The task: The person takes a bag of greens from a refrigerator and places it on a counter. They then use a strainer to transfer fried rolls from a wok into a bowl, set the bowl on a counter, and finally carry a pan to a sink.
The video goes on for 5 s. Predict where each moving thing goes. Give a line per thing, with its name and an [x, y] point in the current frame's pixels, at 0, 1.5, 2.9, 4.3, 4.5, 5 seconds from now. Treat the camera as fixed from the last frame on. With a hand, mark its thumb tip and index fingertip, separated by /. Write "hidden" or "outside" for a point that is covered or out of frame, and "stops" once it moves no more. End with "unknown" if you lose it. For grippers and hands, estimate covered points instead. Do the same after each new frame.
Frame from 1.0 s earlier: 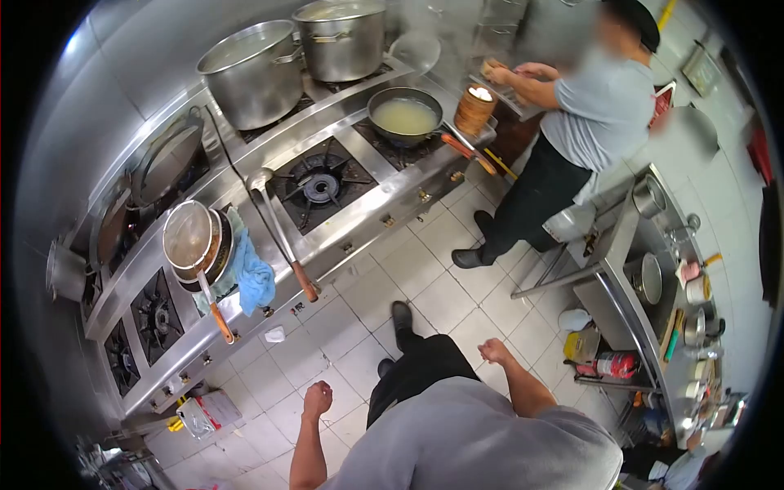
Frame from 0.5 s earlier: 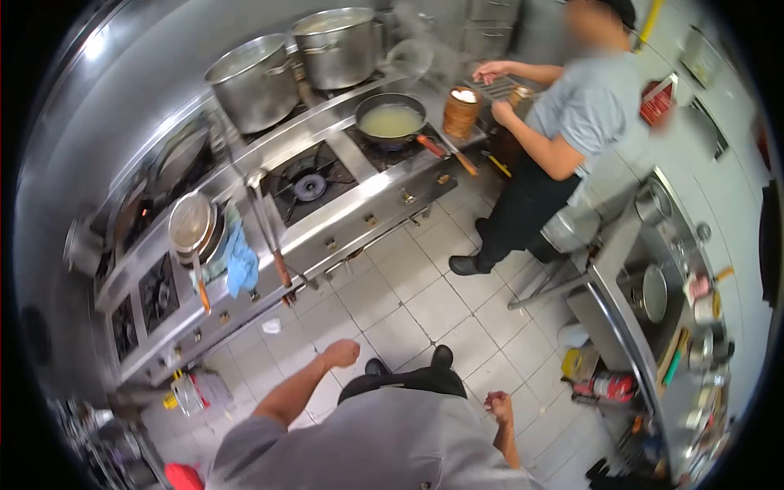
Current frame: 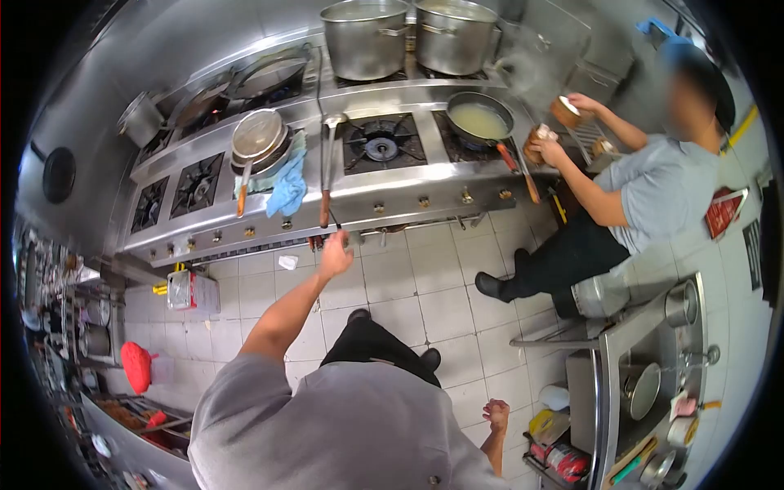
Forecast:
black frying pan with wooden handle: [479, 120] [479, 120] [479, 120] [471, 131] [477, 134] [535, 161]
left hand: [351, 252]/[347, 236] [317, 203]/[309, 194] [512, 155]/[514, 162] [433, 148]/[428, 146] [435, 151]/[433, 147] [486, 170]/[486, 166]
right hand: [491, 401]/[489, 401] [416, 371]/[413, 372] [361, 419]/[359, 417] [351, 400]/[350, 397] [360, 399]/[357, 397] [377, 405]/[374, 403]

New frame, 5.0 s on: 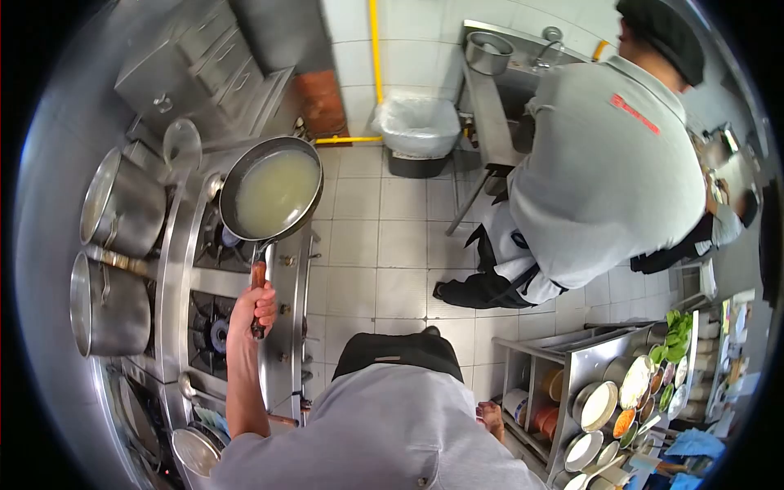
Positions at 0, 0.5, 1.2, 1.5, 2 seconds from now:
black frying pan with wooden handle: [272, 190] [342, 145] [379, 105] [393, 89] [446, 80]
left hand: [269, 291]/[264, 288] [340, 239]/[337, 235] [367, 144]/[363, 142] [375, 115]/[372, 114] [430, 88]/[426, 87]
right hand: [482, 404]/[479, 405] [492, 400]/[489, 401] [503, 344]/[499, 346] [503, 309]/[500, 311] [558, 215]/[556, 220]

